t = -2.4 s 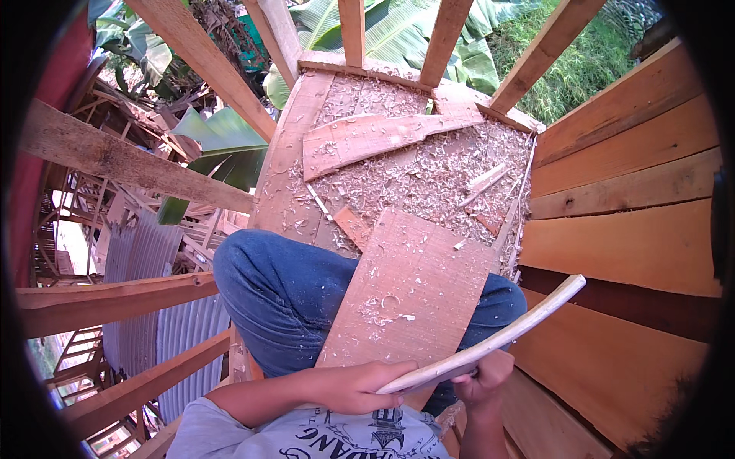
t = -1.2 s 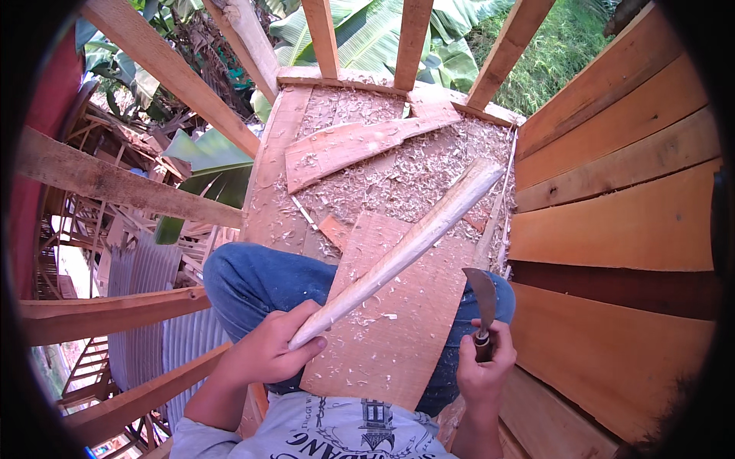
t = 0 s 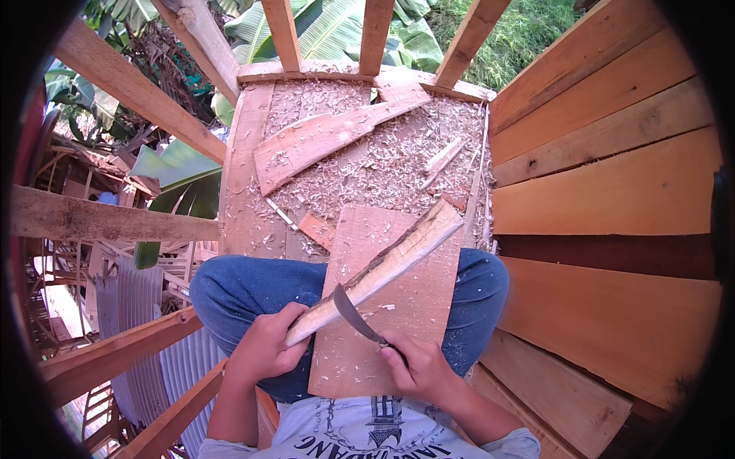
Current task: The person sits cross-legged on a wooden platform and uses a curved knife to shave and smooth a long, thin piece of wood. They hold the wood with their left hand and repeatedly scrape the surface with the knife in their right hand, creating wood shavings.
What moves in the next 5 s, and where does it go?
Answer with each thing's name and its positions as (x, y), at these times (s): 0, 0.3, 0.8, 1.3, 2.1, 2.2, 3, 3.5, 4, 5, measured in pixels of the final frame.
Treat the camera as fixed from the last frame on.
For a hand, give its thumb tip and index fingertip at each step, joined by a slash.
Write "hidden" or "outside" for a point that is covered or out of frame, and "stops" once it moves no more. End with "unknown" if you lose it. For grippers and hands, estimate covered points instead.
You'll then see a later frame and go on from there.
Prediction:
long thin wooden stick: (370, 279) (367, 266) (360, 287) (351, 292) (339, 293) (357, 279) (341, 287) (342, 280) (336, 276) (342, 249)
curved knife: (356, 319) (340, 321) (446, 270) (427, 274) (376, 282) (352, 304) (408, 249) (339, 310) (403, 268) (414, 310)
left hand: (305, 339)/(306, 317) (303, 339)/(303, 319) (305, 340)/(305, 319) (312, 339)/(313, 312) (313, 336)/(316, 308) (309, 337)/(311, 310) (308, 336)/(311, 309) (307, 335)/(309, 307) (308, 333)/(311, 309) (352, 291)/(365, 252)
right hand: (389, 344)/(384, 330) (382, 344)/(374, 329) (424, 320)/(414, 311) (440, 312)/(428, 309) (400, 314)/(392, 313) (389, 322)/(383, 318) (395, 305)/(387, 302) (371, 327)/(363, 319) (395, 317)/(392, 309) (362, 369)/(386, 350)

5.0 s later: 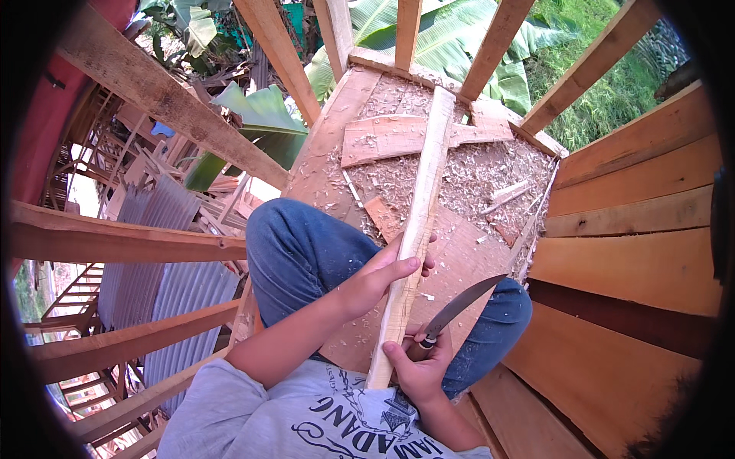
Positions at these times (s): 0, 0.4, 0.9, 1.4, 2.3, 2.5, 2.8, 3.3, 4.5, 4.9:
long thin wooden stick: (418, 229) (455, 233) (487, 244) (475, 214) (493, 232) (524, 261) (509, 232) (509, 238) (527, 244) (540, 261)
curved knife: (455, 306) (480, 301) (478, 300) (463, 327) (428, 322) (541, 284) (420, 340) (450, 312) (454, 326) (573, 290)
left hand: (419, 264)/(433, 241) (403, 361)/(422, 329) (408, 340)/(424, 320) (409, 326)/(406, 320) (421, 342)/(420, 335) (419, 365)/(415, 361) (418, 351)/(426, 341) (417, 345)/(418, 339) (420, 351)/(426, 327) (414, 366)/(415, 346)
right hand: (386, 344)/(416, 334) (410, 322)/(441, 320) (417, 318)/(438, 317) (454, 336)/(450, 327) (445, 321)/(462, 336) (522, 301)/(510, 324) (416, 348)/(449, 349) (448, 321)/(477, 333) (453, 337)/(488, 343) (572, 299)/(556, 333)

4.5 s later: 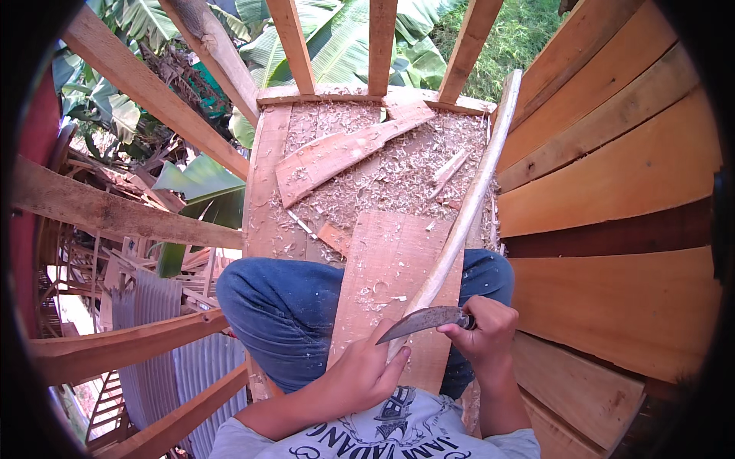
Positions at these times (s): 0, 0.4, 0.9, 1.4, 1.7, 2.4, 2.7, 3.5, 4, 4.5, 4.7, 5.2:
long thin wooden stick: (469, 215) (488, 225) (474, 228) (458, 216) (466, 220) (464, 223) (480, 243) (468, 239) (474, 250) (485, 258) (456, 234) (460, 233)
curved knife: (430, 318) (537, 237) (470, 277) (414, 340) (429, 333) (412, 333) (509, 268) (417, 348) (434, 345) (542, 273) (395, 354) (426, 334)
left hand: (404, 354)/(402, 330) (404, 369)/(399, 350) (407, 367)/(399, 353) (399, 357)/(398, 339) (403, 359)/(403, 341) (404, 357)/(399, 336) (398, 368)/(392, 353) (410, 369)/(408, 351) (408, 386)/(407, 381) (407, 392)/(405, 388) (404, 370)/(410, 354) (405, 371)/(407, 370)
right hand: (430, 330)/(472, 320) (538, 247)/(540, 283) (467, 290)/(493, 304) (413, 348)/(462, 341) (424, 342)/(474, 328) (425, 339)/(456, 341) (507, 286)/(518, 307) (433, 353)/(468, 350) (438, 355)/(471, 350) (532, 284)/(529, 307) (412, 362)/(451, 353) (431, 346)/(463, 341)

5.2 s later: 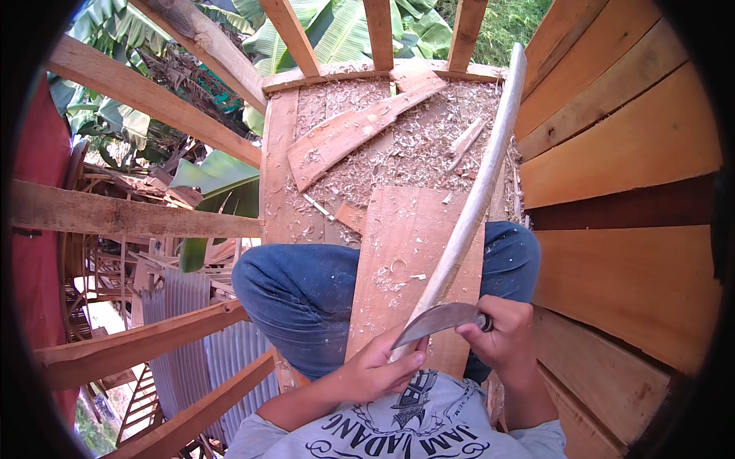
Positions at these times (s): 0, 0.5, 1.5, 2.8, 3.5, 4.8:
long thin wooden stick: (477, 204) (470, 210) (460, 203) (425, 197) (438, 213) (520, 219)
curved knife: (444, 316) (449, 292) (492, 262) (417, 322) (433, 294) (451, 323)
left hand: (422, 356)/(425, 355) (427, 351)/(428, 349) (407, 370)/(409, 370) (408, 366)/(412, 361) (409, 369)/(409, 365) (409, 375)/(404, 360)
right hand: (449, 329)/(485, 322) (442, 307)/(490, 295) (478, 282)/(510, 292) (416, 329)/(478, 312) (430, 304)/(474, 298) (464, 308)/(490, 304)

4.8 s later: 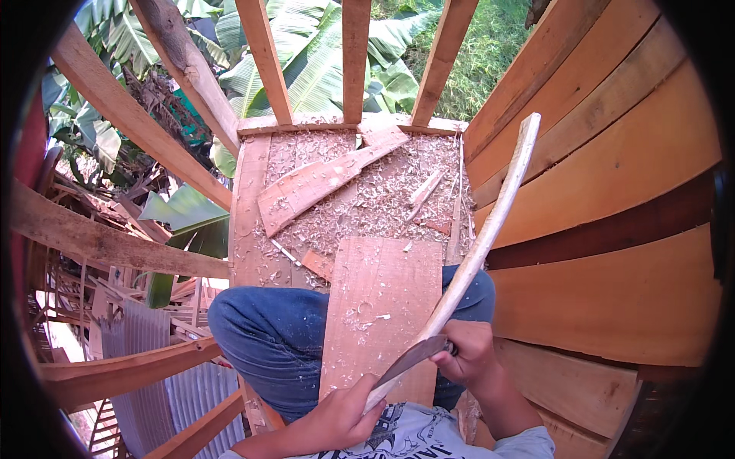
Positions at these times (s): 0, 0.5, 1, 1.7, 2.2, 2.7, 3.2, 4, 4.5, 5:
long thin wooden stick: (474, 262) (454, 246) (451, 273) (415, 240) (430, 227) (435, 271) (421, 246) (420, 263) (423, 265) (418, 260)
curved knife: (418, 353) (491, 254) (415, 325) (404, 316) (439, 283) (474, 250) (382, 311) (499, 247) (498, 235) (400, 314)
left hand: (384, 403)/(378, 390) (354, 382)/(351, 368) (329, 365)/(321, 353) (320, 358)/(309, 347) (314, 361)/(305, 351) (321, 365)/(314, 352) (319, 363)/(310, 351) (321, 363)/(314, 350) (321, 363)/(313, 353) (334, 358)/(317, 347)
right hand: (430, 340)/(451, 335) (477, 281)/(489, 295) (422, 329)/(448, 323) (410, 327)/(425, 320) (430, 312)/(443, 300) (439, 304)/(445, 300) (406, 328)/(415, 328) (476, 285)/(479, 281) (481, 268)/(473, 271) (399, 339)/(403, 335)

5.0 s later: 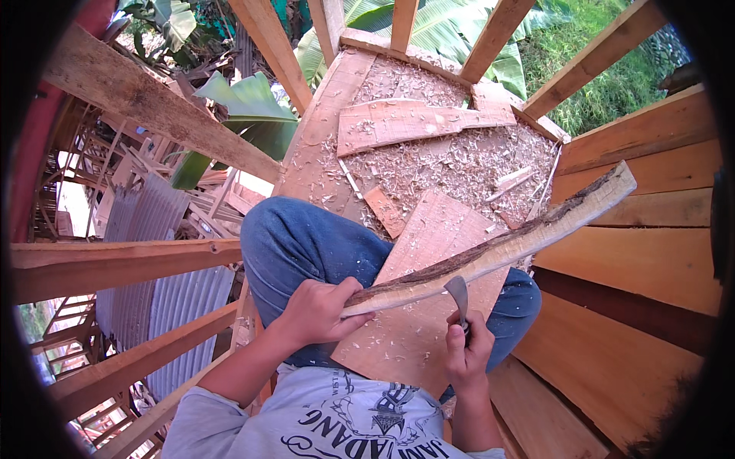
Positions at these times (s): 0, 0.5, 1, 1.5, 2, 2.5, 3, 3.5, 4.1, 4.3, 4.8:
long thin wooden stick: (501, 251) (488, 232) (504, 245) (512, 233) (506, 222) (506, 238) (517, 265) (517, 241) (503, 229) (509, 240) (510, 260)
curved knife: (459, 298) (414, 308) (553, 269) (446, 319) (432, 329) (525, 296) (531, 284) (431, 340) (424, 342) (439, 334) (486, 302)
left hand: (368, 316)/(355, 297) (382, 326)/(369, 308) (396, 352)/(386, 336) (417, 358)/(407, 341) (415, 349)/(403, 328) (411, 359)/(402, 344) (418, 374)/(404, 372) (423, 357)/(419, 365) (413, 358)/(408, 368) (424, 363)/(415, 371) (419, 372)/(410, 382)
right hand: (448, 325)/(452, 321) (422, 327)/(441, 333) (542, 286)/(537, 308) (453, 326)/(487, 332) (432, 344)/(467, 348) (521, 308)/(527, 329) (521, 297)/(521, 318) (434, 349)/(476, 351) (424, 352)/(465, 349) (440, 340)/(487, 339) (486, 312)/(506, 321)

